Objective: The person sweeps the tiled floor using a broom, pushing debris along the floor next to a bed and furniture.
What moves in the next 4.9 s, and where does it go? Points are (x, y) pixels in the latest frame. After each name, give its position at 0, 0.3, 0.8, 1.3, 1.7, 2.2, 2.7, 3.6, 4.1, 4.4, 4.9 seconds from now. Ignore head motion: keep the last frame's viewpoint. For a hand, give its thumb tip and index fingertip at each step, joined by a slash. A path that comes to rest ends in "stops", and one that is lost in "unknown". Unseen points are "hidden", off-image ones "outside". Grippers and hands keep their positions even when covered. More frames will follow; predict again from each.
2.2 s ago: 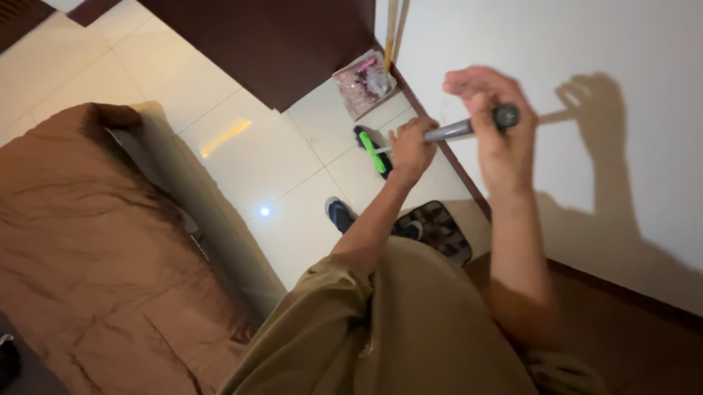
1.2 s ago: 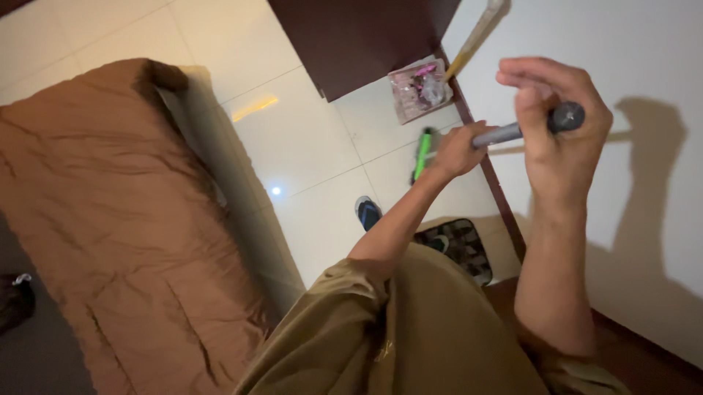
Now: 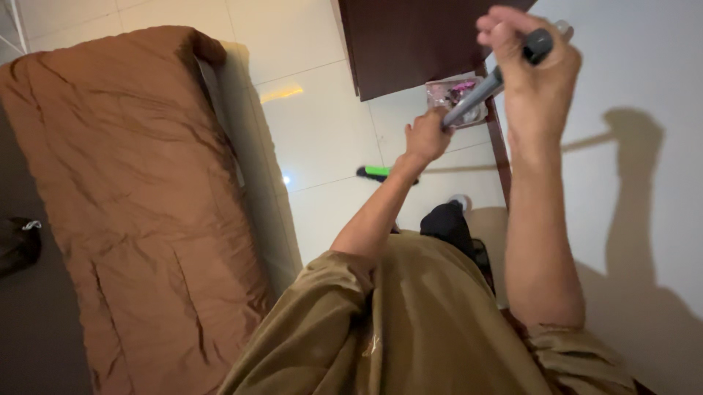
green broom with gray handle: (453, 116) (455, 81) (479, 36) (540, 29) outside (568, 13) outside outside (584, 22) (602, 13) (446, 83)
left hand: (452, 129)/(449, 115) (447, 96)/(451, 84) (468, 60)/(463, 51) (514, 56)/(517, 38) (548, 36)/(560, 13) (523, 47)/(528, 25) (545, 30)/(553, 8) (544, 35)/(559, 11) (547, 49)/(549, 38) (572, 41)/(572, 20) (422, 104)/(423, 84)
right hand: (494, 25)/(497, 13) (491, 13)/(491, 0) outside outside outside outside outside outside outside outside (535, 6)/outside

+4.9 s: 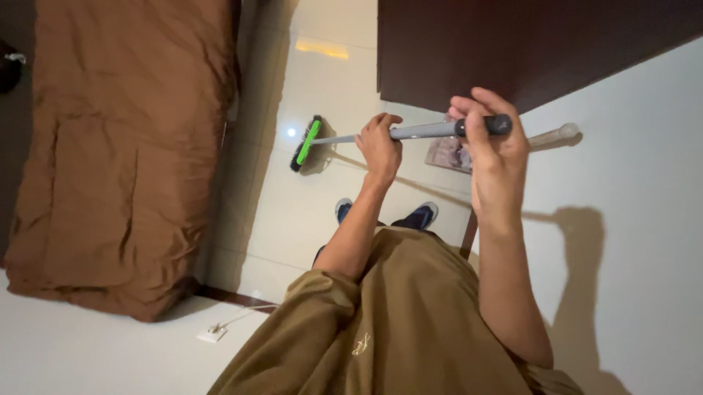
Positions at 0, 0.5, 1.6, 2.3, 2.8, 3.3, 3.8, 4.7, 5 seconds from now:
green broom with gray handle: (402, 133) (389, 133) (292, 158) (317, 131) (381, 79) (430, 43) outside outside outside
left hand: (390, 138)/(399, 120) (405, 140)/(413, 114) (323, 153)/(321, 131) (343, 127)/(347, 107) (392, 101)/(401, 82) (438, 81)/(457, 60) (338, 17)/outside outside outside
right hand: (474, 113)/(476, 93) (376, 123)/(379, 103) (262, 139)/(271, 112) (317, 103)/(329, 74) (398, 26)/(413, 9) outside outside outside outside

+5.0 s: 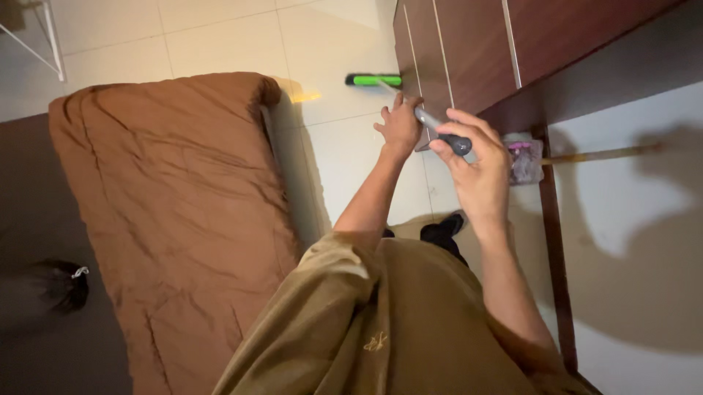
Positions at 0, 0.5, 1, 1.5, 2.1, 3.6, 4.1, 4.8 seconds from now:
green broom with gray handle: (422, 114) (417, 125) (413, 132) (418, 133) (424, 163) (543, 193) (692, 217) (701, 228)
left hand: (415, 119)/(422, 99) (421, 134)/(423, 115) (416, 142)/(416, 128) (419, 139)/(423, 120) (428, 165)/(427, 151) (504, 186)/(495, 177) (628, 210)/(620, 192) (625, 216)/(626, 208)
right hand: (430, 144)/(444, 126) (430, 115)/(436, 95) (411, 133)/(422, 113) (431, 144)/(441, 116) (430, 149)/(437, 130) outside outside outside

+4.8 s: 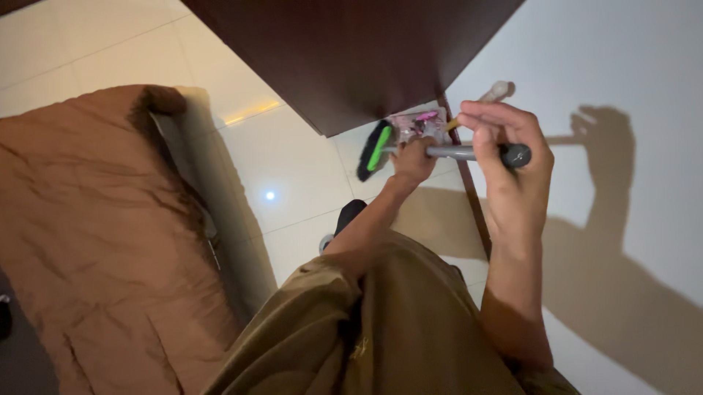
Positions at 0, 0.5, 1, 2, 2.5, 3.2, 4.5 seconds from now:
green broom with gray handle: (437, 151) (407, 163) (420, 172) (268, 309) (289, 316) (354, 273) (482, 160)
left hand: (434, 158)/(437, 150) (404, 162)/(410, 147) (426, 171)/(432, 156) (292, 277)/(297, 260) (327, 264)/(309, 241) (377, 237)/(372, 216) (471, 164)/(474, 133)
right hand: (478, 128)/(482, 110) (481, 129)/(494, 103) (425, 180)/(435, 148) (236, 341)/(223, 317) outside (321, 332)/(320, 301) (557, 167)/(574, 153)

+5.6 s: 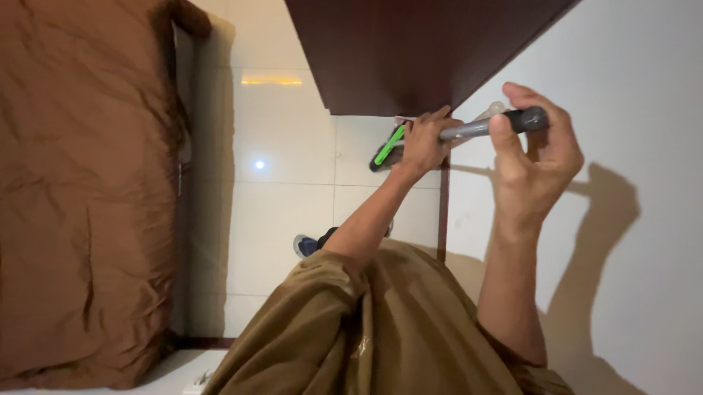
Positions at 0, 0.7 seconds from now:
green broom with gray handle: (449, 134) (302, 152)
left hand: (453, 143)/(460, 126) (315, 160)/(316, 136)
right hand: (496, 115)/(518, 100) (297, 128)/(301, 103)

